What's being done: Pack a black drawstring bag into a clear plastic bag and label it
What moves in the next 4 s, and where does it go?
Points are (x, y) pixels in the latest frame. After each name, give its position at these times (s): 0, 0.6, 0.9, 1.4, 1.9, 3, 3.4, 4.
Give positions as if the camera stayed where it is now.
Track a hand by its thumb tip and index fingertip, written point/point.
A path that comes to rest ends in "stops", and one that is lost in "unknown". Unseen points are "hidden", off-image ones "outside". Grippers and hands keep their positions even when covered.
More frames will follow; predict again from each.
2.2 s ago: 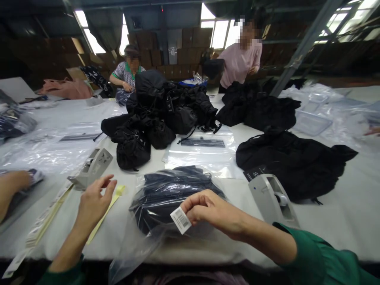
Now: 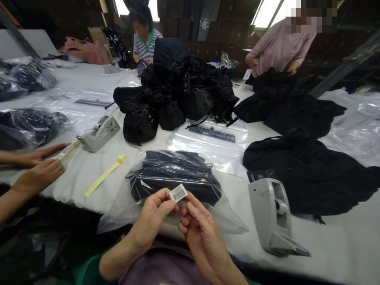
white barcode label: (178, 193) (179, 212) (179, 208) (205, 150) (196, 156) (180, 155) (180, 160) (179, 160)
left hand: (176, 200)/(175, 206) (172, 217)/(167, 221) (172, 211)/(168, 215) (170, 152)/(177, 144) (171, 187)/(177, 171) (169, 186)/(184, 168) stops
right hand: (189, 202)/(183, 192) (187, 208)/(185, 215) (183, 205)/(186, 213) (211, 148)/(210, 157) (198, 153)/(201, 161) (182, 151)/(187, 159) (183, 158)/(185, 162) (184, 163)/(186, 165)

